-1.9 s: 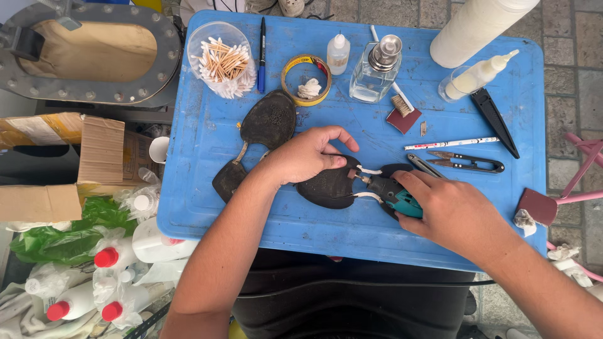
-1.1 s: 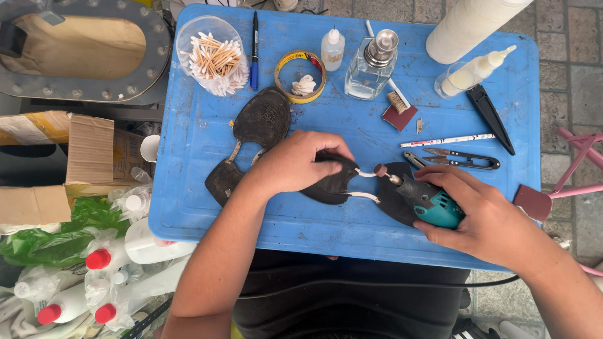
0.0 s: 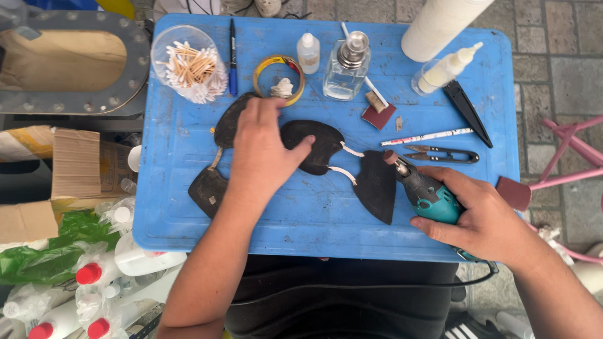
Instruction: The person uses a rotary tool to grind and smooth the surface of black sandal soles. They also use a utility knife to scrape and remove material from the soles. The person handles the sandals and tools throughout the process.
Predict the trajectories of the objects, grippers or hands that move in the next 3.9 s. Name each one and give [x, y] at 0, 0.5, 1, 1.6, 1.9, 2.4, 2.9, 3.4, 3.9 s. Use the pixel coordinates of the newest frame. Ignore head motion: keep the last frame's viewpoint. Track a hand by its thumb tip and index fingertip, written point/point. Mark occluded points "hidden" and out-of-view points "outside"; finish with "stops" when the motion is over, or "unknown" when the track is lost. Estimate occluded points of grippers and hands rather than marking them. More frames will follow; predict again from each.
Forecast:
teal rotary tool: [435, 202] [435, 207] [425, 206] [402, 201] [402, 215] [408, 194] stops
left hand: [306, 141]/[283, 109] [315, 117]/[313, 109] [318, 152]/[309, 110] [320, 151]/[325, 123] [321, 146]/[328, 117] [337, 167]/[331, 148] [336, 168]/[326, 154] [336, 166]/[324, 157] [335, 165]/[321, 160]
right hand: [416, 227]/[419, 172] [416, 232]/[421, 180] [407, 236]/[403, 180] [383, 231]/[366, 174] [384, 238]/[371, 198] [385, 214]/[397, 170] [382, 214]/[393, 169] stops

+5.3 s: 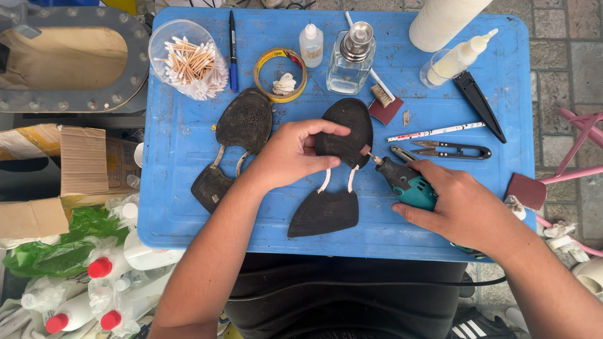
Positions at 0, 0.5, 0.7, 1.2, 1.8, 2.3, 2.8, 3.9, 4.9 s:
teal rotary tool: [416, 192] [413, 193] [418, 199] [429, 192] [419, 163] [415, 172] [399, 174] [376, 163] [398, 193]
black sole with white strips: [336, 165] [342, 176] [332, 179] [337, 174] [323, 177] [323, 177] [326, 182] [325, 171] [325, 171]
worn black sole with beige strips: [234, 150] [234, 150] [234, 150] [234, 150] [234, 150] [234, 150] [234, 150] [234, 150] [234, 165]
left hand: [340, 164]/[349, 132] [336, 171]/[360, 123] [331, 170]/[350, 137] [344, 168]/[341, 142] [392, 237]/[376, 184] [344, 214]/[335, 211] [308, 234]/[295, 191] [404, 219]/[377, 166] [246, 175]/[239, 173]
right hand: [393, 210]/[408, 165] [393, 212]/[404, 164] [399, 221]/[411, 170] [425, 176]/[408, 153] [426, 148]/[405, 121] [425, 154]/[392, 137] [409, 159]/[395, 139] [417, 152]/[409, 121] [396, 171]/[424, 154]

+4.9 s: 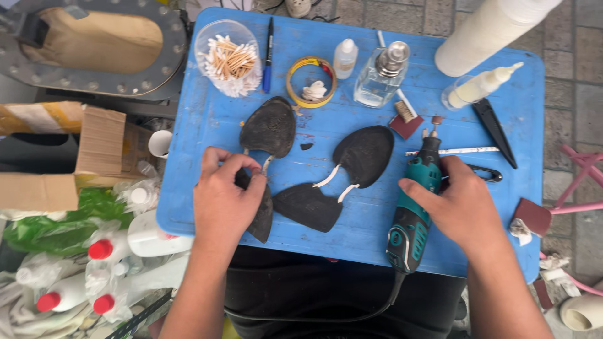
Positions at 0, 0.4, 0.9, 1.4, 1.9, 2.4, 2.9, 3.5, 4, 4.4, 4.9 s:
teal rotary tool: [416, 202] [410, 202] [401, 203] stops
black sole with white strips: [341, 177] [341, 177] [341, 177] [341, 177] [341, 177] [340, 175] [208, 190] [212, 174] stops
worn black sole with beige strips: [259, 160] [262, 160] [301, 171] [361, 147] [377, 153] [388, 155] [346, 154] [315, 168] [320, 170] [315, 177] [323, 172]
left hand: [260, 173]/[254, 170] [262, 169]/[259, 157] [306, 168]/[313, 152] [343, 166]/[339, 114] [336, 189]/[352, 145] [339, 201]/[329, 160] [216, 203]/[196, 174] [214, 197]/[198, 175] [342, 205]/[340, 172] [362, 188]/[352, 157] [361, 194]/[352, 162]
right hand: [405, 186]/[432, 172] [389, 181]/[430, 177] [378, 179]/[434, 151] [399, 136]/[389, 129] [381, 190]/[397, 135] [409, 186]/[409, 157] [372, 181]/[360, 162] [345, 173]/[333, 165] [380, 144]/[375, 136] [404, 182]/[408, 173] [382, 194]/[395, 167]

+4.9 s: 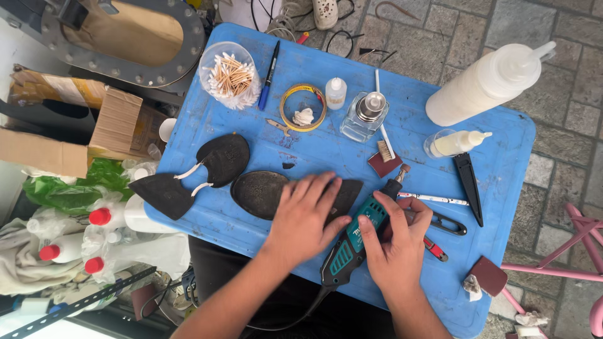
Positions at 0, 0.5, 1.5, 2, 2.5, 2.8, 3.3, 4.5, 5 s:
teal rotary tool: [363, 229] [363, 229] [363, 229] [363, 229] [363, 229] [363, 229] [363, 229] [363, 229] [377, 221]
stained white cotton wad: [472, 287] [472, 287] [474, 282] [477, 277] [294, 156] [245, 100] [274, 138] hidden [272, 182]
white cotton wad: [303, 117] [303, 117] [303, 117] [303, 117] [303, 117] [322, 109] [358, 93] [378, 102] [377, 103]
left hand: [342, 215]/[338, 183] [343, 224]/[343, 194] [329, 179]/[337, 168] [324, 150]/[322, 144] [305, 158]/[304, 145] [263, 111]/[253, 108] [282, 124]/[281, 112] [312, 164]/[315, 156] [393, 265]/[377, 196]
right hand: [360, 219]/[378, 196] [369, 216]/[390, 194] [468, 286]/[478, 276] [472, 280]/[493, 280] [324, 169]/[315, 148] [325, 134]/[316, 124] [367, 113]/[371, 105] [381, 111]/[385, 103] [380, 102]/[383, 95]

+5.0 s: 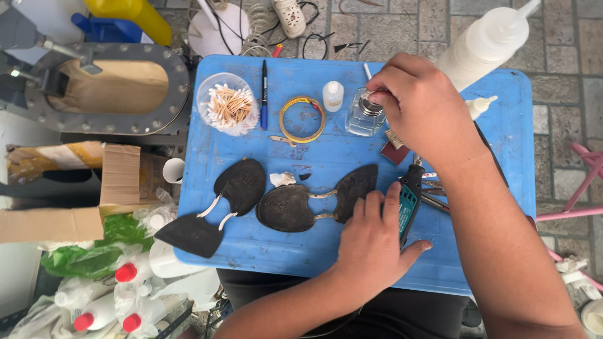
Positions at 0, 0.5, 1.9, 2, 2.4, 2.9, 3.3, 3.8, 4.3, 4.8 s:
teal rotary tool: [405, 209] [368, 221] [282, 201] [280, 202] [267, 215] stops
worn black sole with beige strips: [318, 202] [318, 202] [318, 202] [318, 202] [318, 202] [356, 206] [347, 215] [347, 215] [347, 215] [347, 210]
stained white cotton wad: [282, 179] [282, 179] [282, 179] [282, 179] [282, 179] [282, 179] [295, 192] [311, 208] hidden hidden
white cotton wad: [374, 97] [378, 94] [376, 96] [373, 98] [372, 96] [372, 98] [372, 100] [373, 91] [385, 184] hidden
left hand: [427, 247]/[393, 185] [375, 260]/[345, 197] [289, 223]/[269, 180] [289, 222]/[270, 180] [319, 217]/[314, 194] [360, 227]/[358, 195] [309, 224]/[319, 195] [304, 217]/[307, 206] [163, 285]/[187, 240] [367, 234]/[352, 193]
right hand: [375, 94]/[376, 88] [378, 93]/[378, 83] [376, 94]/[378, 84] [376, 95]/[377, 85] [375, 95]/[378, 88] [373, 96]/[378, 89] [371, 95]/[376, 90] [374, 93]/[381, 83] [386, 183]/[388, 171] [379, 216]/[378, 202]

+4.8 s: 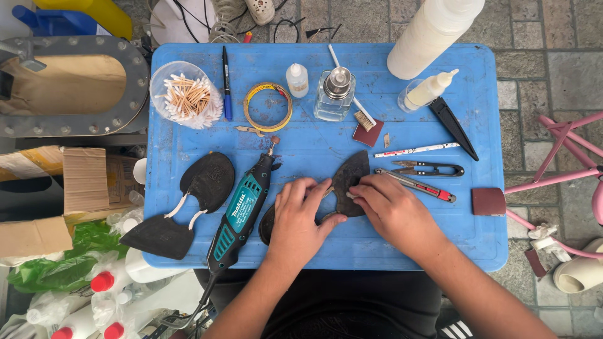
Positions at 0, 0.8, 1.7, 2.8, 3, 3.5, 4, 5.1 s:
worn black sole with beige strips: [325, 198] [325, 202] [327, 201] [325, 201] [326, 202] [324, 201] [323, 203] [322, 213]
white cotton wad: hidden hidden [345, 210] [358, 199] [356, 167] [359, 187] [418, 172] [421, 154]
left hand: [347, 220]/[329, 180] [339, 224]/[328, 194] [333, 223]/[328, 193] [333, 222]/[327, 194] [332, 222]/[328, 193] [331, 221]/[325, 193] [330, 224]/[321, 195] [335, 243]/[328, 175]
right hand: [357, 201]/[355, 187] [340, 184]/[341, 175] [354, 217]/[352, 205] [364, 209]/[365, 196] [358, 170]/[361, 163] [360, 194]/[367, 188] [418, 180]/[426, 173] [424, 196]/[416, 177]

